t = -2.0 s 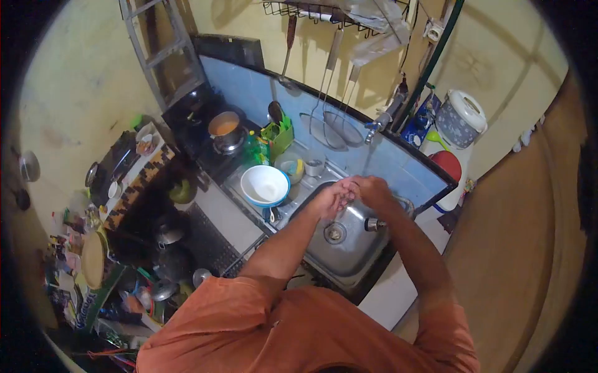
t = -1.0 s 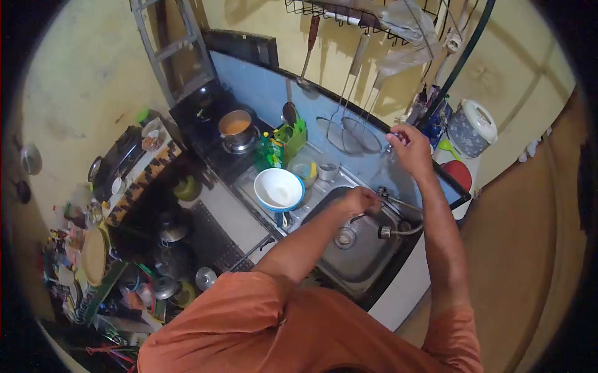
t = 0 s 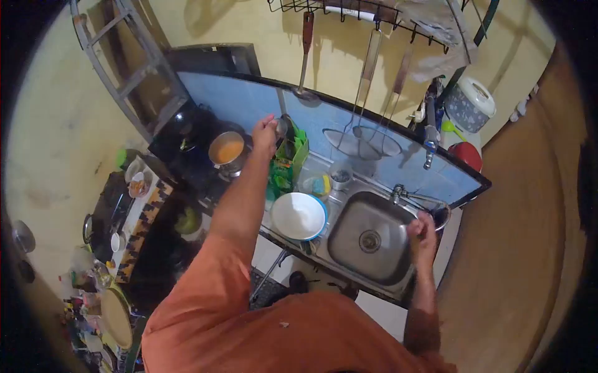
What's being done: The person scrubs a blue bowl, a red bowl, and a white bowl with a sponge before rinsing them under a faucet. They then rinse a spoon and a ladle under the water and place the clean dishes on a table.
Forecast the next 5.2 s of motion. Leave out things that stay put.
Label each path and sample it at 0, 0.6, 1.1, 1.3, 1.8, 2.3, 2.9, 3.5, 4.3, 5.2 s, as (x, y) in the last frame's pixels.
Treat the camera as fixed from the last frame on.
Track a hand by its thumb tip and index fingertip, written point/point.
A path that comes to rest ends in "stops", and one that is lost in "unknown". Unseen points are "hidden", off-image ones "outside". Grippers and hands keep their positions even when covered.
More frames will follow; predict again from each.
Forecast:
small metal ladle: (280, 129) (277, 145) hidden hidden hidden hidden hidden hidden hidden hidden
white bowl: (298, 215) (298, 215) (298, 215) (297, 215) (361, 201) (396, 213) (391, 212) (383, 209) (389, 214) (401, 209)
left hand: (275, 119)/(273, 114) (269, 139)/(267, 135) (283, 218)/(273, 212) (276, 215)/(270, 209) (342, 204)/(338, 196) (382, 218)/(377, 209) (398, 193)/(408, 199) (369, 194)/(375, 196) (381, 193)/(388, 203) (382, 205)/(388, 203)
right hand: (409, 227)/(419, 212) (434, 152)/(448, 131) (410, 148)/(425, 146) (411, 147)/(427, 148) (433, 162)/(439, 151) (418, 215)/(414, 206) (401, 198)/(403, 187) (397, 209)/(401, 197) (394, 227)/(396, 209) (388, 205)/(389, 202)

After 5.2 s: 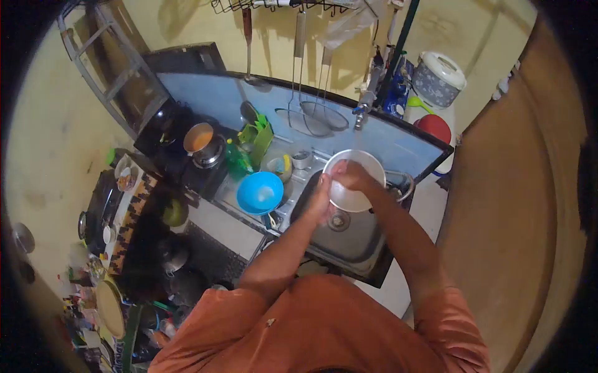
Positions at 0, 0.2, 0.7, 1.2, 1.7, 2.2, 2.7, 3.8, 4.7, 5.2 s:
white bowl: (355, 180) (345, 183) (346, 185) (356, 177) (353, 184) (350, 191) (345, 198) (337, 184) (357, 185) (337, 189)
left hand: (325, 172)/(336, 173) (316, 174)/(324, 175) (318, 179)/(326, 179) (335, 178)/(339, 184) (352, 175)/(345, 168) (362, 161)/(360, 165) (350, 163)/(344, 172) (322, 187)/(319, 174) (355, 162)/(343, 166) (334, 166)/(339, 178)
right hand: (340, 176)/(342, 174) (344, 194)/(347, 191) (343, 218)/(348, 214) (364, 195)/(370, 183) (342, 178)/(338, 184) (363, 175)/(354, 174) (341, 192)/(348, 196) (359, 163)/(349, 168) (373, 164)/(363, 166) (326, 194)/(331, 186)

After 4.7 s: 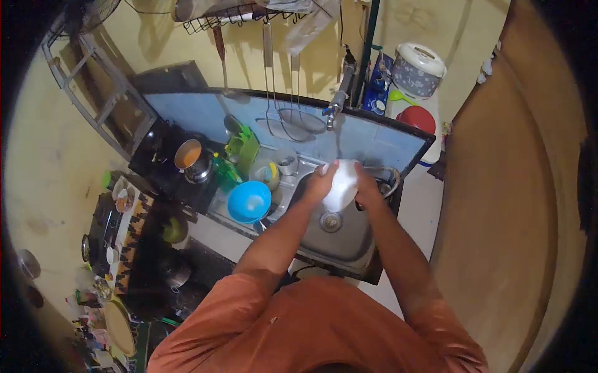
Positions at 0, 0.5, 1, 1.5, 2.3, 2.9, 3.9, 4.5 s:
white bowl: (341, 185) (321, 190) (331, 181) (326, 172) (334, 182) (327, 181) (334, 181) (326, 184)
left hand: (335, 162)/(326, 167) (315, 168)/(323, 179) (316, 166)/(319, 168) (301, 165)/(305, 159) (318, 166)/(318, 162) (308, 167)/(327, 179) (304, 170)/(312, 170) (299, 176)/(304, 176)
right hand: (355, 162)/(345, 165) (309, 196)/(314, 188) (311, 173)/(314, 173) (310, 188)/(312, 181) (352, 173)/(342, 170) (325, 159)/(332, 160) (325, 188)/(328, 186) (333, 106)/(337, 99)

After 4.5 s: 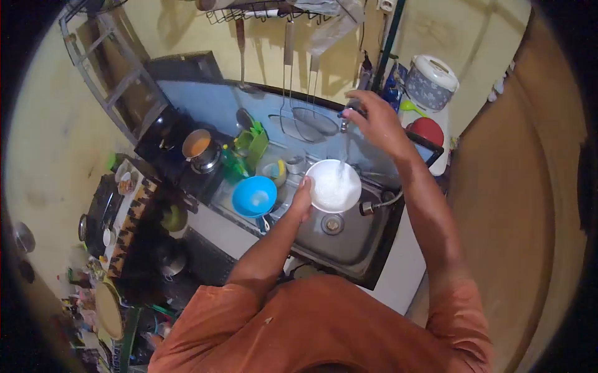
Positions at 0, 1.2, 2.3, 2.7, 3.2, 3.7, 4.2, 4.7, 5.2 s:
white bowl: (333, 186) (333, 189) (344, 206) (244, 245) (177, 267) (226, 256) (248, 258) (131, 273) (105, 291)
left hand: (307, 175)/(312, 176) (321, 217)/(320, 187) (228, 308)/(213, 303) (228, 283)/(203, 245) (170, 291)/(158, 277) (198, 349)/(196, 349) (226, 360)/(228, 360) outside (239, 352)/(242, 352)
right hand: (350, 109)/(354, 103) (358, 182)/(344, 178) (361, 182)/(351, 185) (269, 211)/(258, 213) (179, 240)/(174, 244) (225, 247)/(230, 251) (244, 256)/(248, 254) (126, 265)/(127, 269) (97, 279)/(97, 284)

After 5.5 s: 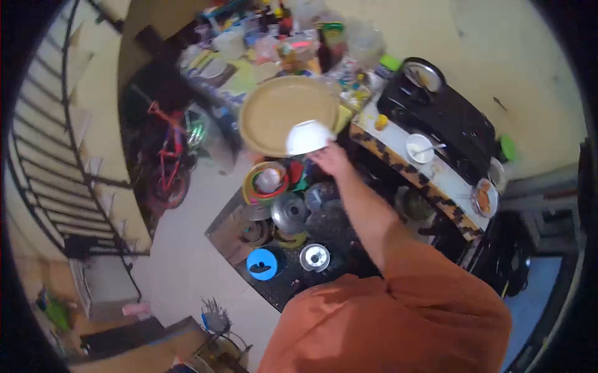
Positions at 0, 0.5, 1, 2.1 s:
white bowl: (309, 138) (298, 122) stops
left hand: (271, 322)/(270, 322) (275, 274)/(274, 273) (311, 240)/(309, 238) (300, 227)/(297, 225)
right hand: (327, 135)/(318, 134) (346, 215)/(347, 216) (376, 299)/(374, 301) (488, 184)/(488, 183)

